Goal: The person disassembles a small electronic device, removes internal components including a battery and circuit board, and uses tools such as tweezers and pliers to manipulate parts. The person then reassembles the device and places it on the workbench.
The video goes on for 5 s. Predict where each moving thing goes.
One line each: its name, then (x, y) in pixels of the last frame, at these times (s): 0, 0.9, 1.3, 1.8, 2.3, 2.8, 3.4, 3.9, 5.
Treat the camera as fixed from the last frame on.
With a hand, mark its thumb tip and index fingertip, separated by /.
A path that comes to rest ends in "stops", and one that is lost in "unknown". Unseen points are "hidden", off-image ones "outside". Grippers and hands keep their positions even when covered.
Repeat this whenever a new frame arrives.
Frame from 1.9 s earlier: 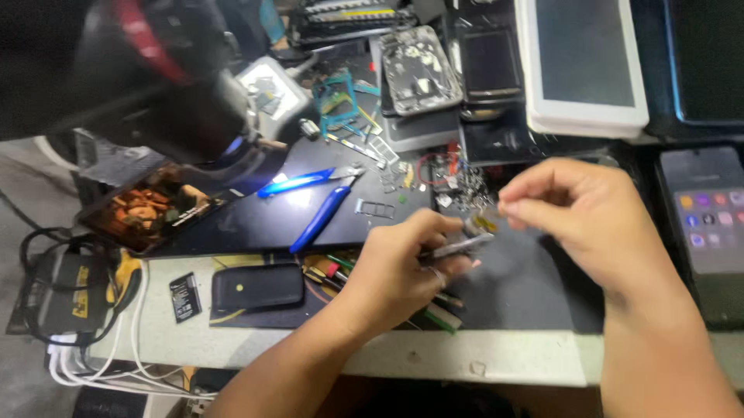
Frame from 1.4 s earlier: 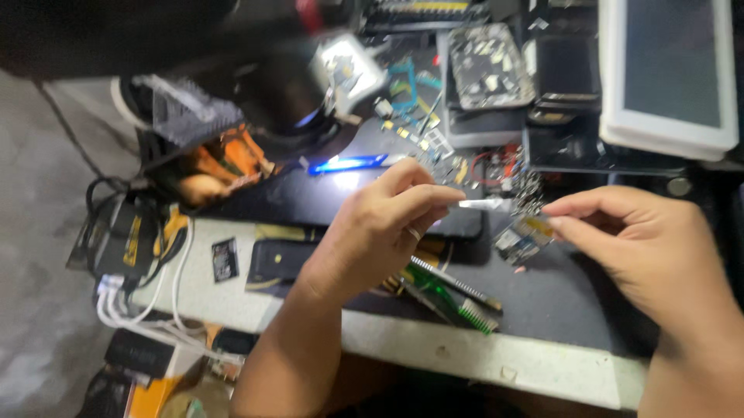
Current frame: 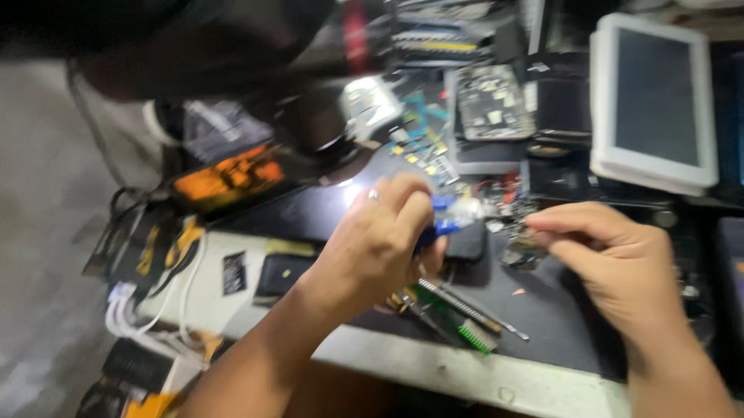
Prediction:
small circuit board with flex cable: (523, 248) (520, 251) (522, 254) (523, 257) (515, 259) (512, 264) (510, 263) (517, 268) (522, 271)
blue-handled cutting pliers: (442, 218) (492, 243) (492, 245) (490, 243) (494, 248) (487, 246) (484, 249) (483, 246) (390, 190)
left hand: (441, 243)/(424, 218) (489, 266)/(474, 243) (486, 268)/(469, 245) (485, 262)/(477, 240) (487, 271)/(486, 238) (476, 273)/(487, 217) (475, 265)/(472, 242) (475, 266)/(475, 232) (504, 283)/(505, 262)
right hand: (550, 242)/(540, 222) (536, 251)/(528, 226) (540, 252)/(530, 229) (537, 254)/(526, 230) (534, 256)/(526, 233) (536, 261)/(528, 233) (534, 259)/(528, 236) (535, 257)/(528, 227) (555, 255)/(546, 225)

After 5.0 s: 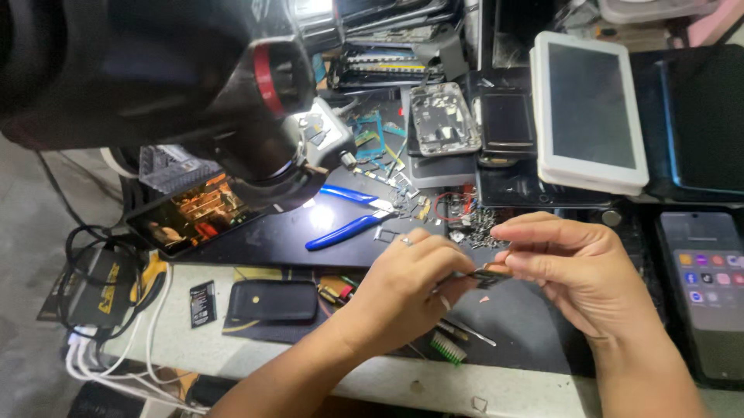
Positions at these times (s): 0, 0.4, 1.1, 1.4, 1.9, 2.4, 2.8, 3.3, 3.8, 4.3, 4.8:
small circuit board with flex cable: (486, 275) (465, 255) (456, 277) (449, 291) (453, 285) (523, 235) (521, 233) (527, 228) (532, 223) stops
black phone back cover: (273, 301) (273, 301) (273, 301) (273, 301) (273, 301) (273, 301) (273, 301) (273, 301) (273, 301) (273, 301) (289, 289)
small black phone battery: (202, 303) (202, 303) (202, 303) (202, 303) (202, 303) (202, 303) (232, 280) (235, 284) (228, 282) (220, 294) (220, 294)
left hand: (469, 289)/(467, 269) (445, 271)/(443, 259) (444, 257)/(431, 240) (436, 254)/(428, 243) (422, 257)/(417, 253) (195, 292)/(184, 294) (233, 286)/(224, 286) (206, 301)/(200, 295) (226, 299)/(220, 293) (202, 295)/(207, 282) (289, 286)/(296, 271)
right hand: (516, 257)/(506, 229) (535, 227)/(518, 216) (473, 274)/(464, 230) (470, 294)/(457, 249) (481, 281)/(466, 243) (539, 230)/(530, 212) (537, 226)/(528, 210) (543, 221)/(537, 206) (545, 216)/(540, 200) stops

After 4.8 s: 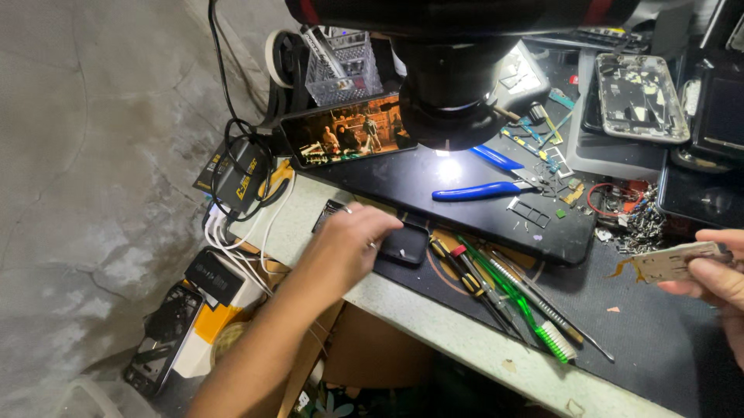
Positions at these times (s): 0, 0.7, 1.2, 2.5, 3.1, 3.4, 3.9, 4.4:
small circuit board with flex cable: (679, 262) (673, 261) (661, 265) (659, 266) (651, 273) (667, 272) (662, 270) (648, 277)
black phone back cover: (398, 242) (301, 211) (301, 226) stops
left hand: (388, 237)/(400, 225) (309, 236)/(286, 213) (379, 254)/(392, 243) (606, 251)/(607, 240) (601, 250)/(616, 240) (618, 268)/(615, 211) (604, 267)/(611, 209) (606, 277)/(627, 230)
right hand: (703, 261)/(701, 240) (689, 262)/(686, 242) (699, 270)/(706, 251) (690, 276)/(665, 246) (657, 286)/(643, 264) (687, 297)/(689, 284) (705, 275)/(725, 256) (663, 293)/(693, 265)

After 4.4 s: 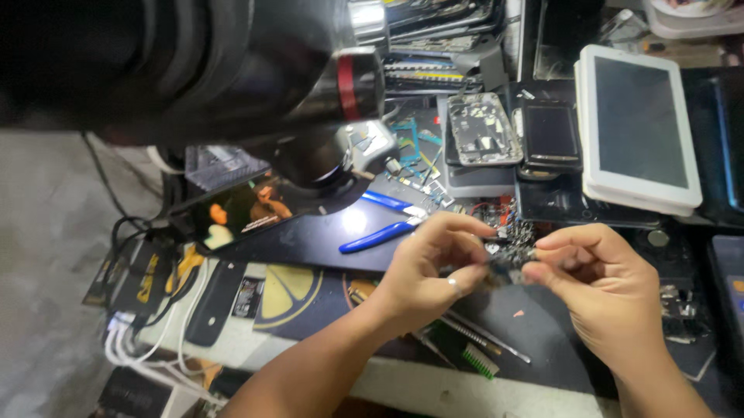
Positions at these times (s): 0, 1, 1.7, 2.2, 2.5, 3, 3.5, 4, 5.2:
small circuit board with flex cable: (509, 265) (346, 230) (329, 233) stops
black mobile phone: (550, 135) (550, 135) (550, 135) (550, 135) (550, 134) (567, 107) (523, 238) (522, 233) (515, 249)
left hand: (485, 273)/(488, 230) (337, 241)/(333, 230) (496, 291)/(515, 281) (502, 286)/(493, 275) (500, 288)/(488, 280) (500, 289)/(493, 278) (481, 280)/(510, 199) (485, 269)/(487, 169) (491, 287)/(516, 231)
right hand: (536, 271)/(548, 243) (629, 226)/(610, 252) (661, 207)/(698, 212) (529, 185)/(556, 131) (538, 180)/(556, 146) (593, 144)/(601, 125) (579, 221)/(548, 213) (542, 270)/(544, 200) (529, 270)/(552, 205)

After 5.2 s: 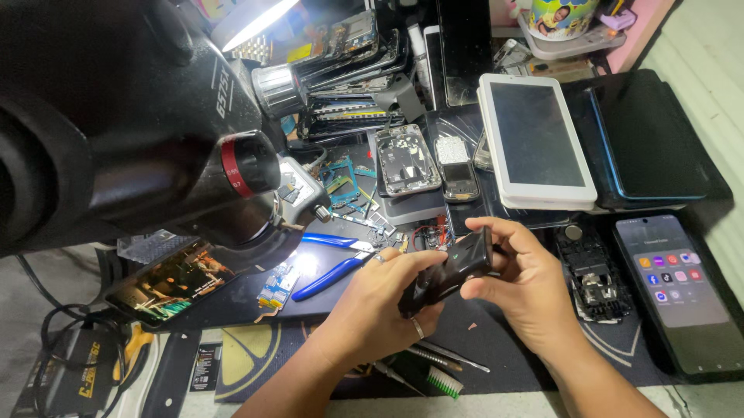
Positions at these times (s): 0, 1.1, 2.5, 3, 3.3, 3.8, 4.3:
black mobile phone: (449, 271) (493, 252) (474, 316) (481, 335) (479, 342) (483, 348) (482, 339)
thin metal pry tool: (448, 352) (448, 352) (376, 313) (412, 398) (412, 417) outside (441, 411)
left hand: (433, 311)/(441, 255) (352, 354)/(365, 340) (388, 327)/(397, 311) (446, 380)/(439, 379) (449, 385)/(445, 384) (447, 384)/(453, 384) (455, 395)/(456, 383)
right hand: (462, 288)/(472, 224) (498, 247)/(514, 235) (482, 329)/(477, 305) (487, 343)/(483, 320) (486, 349)/(479, 325) (485, 352)/(477, 326) (489, 356)/(474, 324)

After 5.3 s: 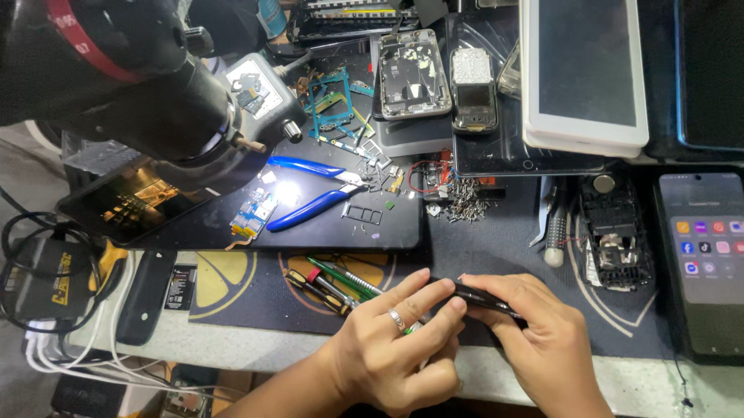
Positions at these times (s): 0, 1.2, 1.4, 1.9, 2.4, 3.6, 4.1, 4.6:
black mobile phone: (477, 298) (472, 305) (489, 279) (494, 199) (495, 203) (505, 198) (504, 203) (497, 219)
thin metal pry tool: hidden hidden hidden hidden (465, 224) (412, 240) (464, 233) (475, 227)
left hand: (459, 351)/(435, 349) (434, 323)/(437, 302) (438, 305)/(440, 286) (448, 242)/(405, 265) (461, 236)/(433, 256) (431, 247)/(413, 250) (452, 278)/(462, 263) (477, 257)/(476, 250)
right hand: (481, 309)/(472, 276) (466, 319)/(473, 290) (484, 293)/(510, 251) (476, 231)/(512, 187) (485, 227)/(512, 186) (511, 233)/(532, 156) (493, 223)/(546, 166) (447, 250)/(499, 196)

